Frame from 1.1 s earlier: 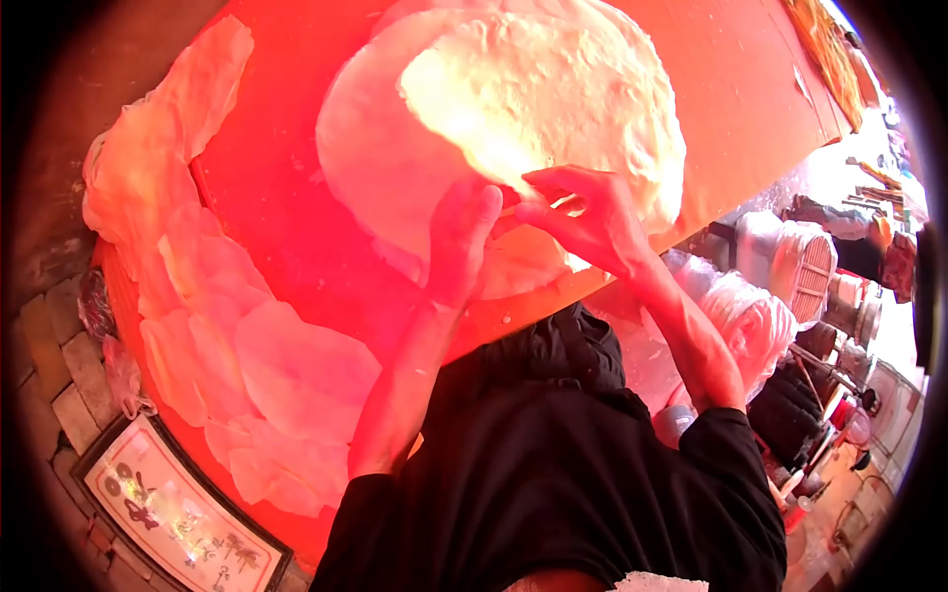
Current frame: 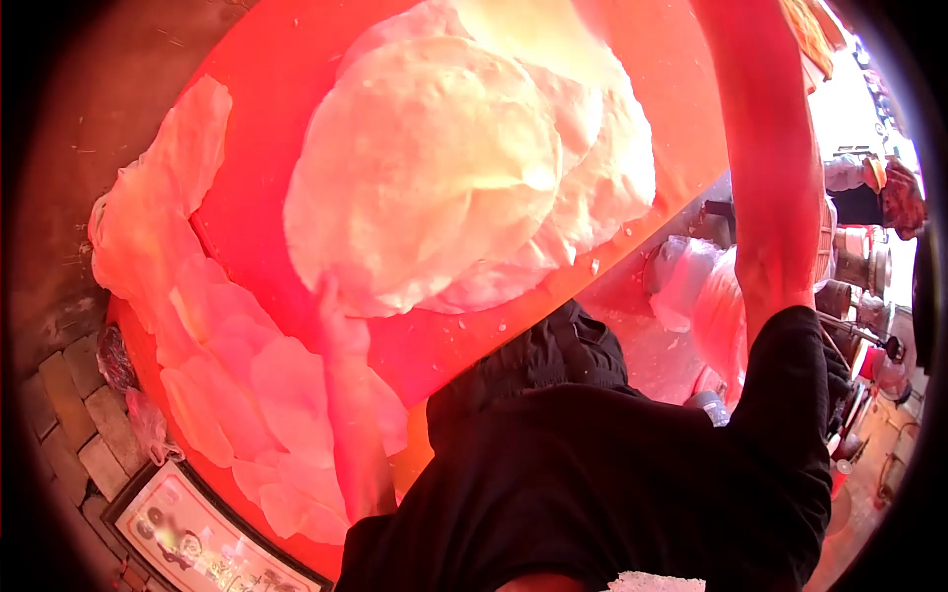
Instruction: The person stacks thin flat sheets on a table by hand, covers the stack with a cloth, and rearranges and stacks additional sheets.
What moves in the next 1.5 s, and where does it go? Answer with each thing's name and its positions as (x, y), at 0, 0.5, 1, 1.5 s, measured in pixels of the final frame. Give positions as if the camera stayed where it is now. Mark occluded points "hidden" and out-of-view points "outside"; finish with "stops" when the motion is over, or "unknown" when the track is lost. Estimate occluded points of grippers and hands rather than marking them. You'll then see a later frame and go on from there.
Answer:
thin round white sheet: hidden (212, 225) (150, 252) (150, 252)
thin round white sheet: hidden (430, 170) (452, 153) (458, 256)

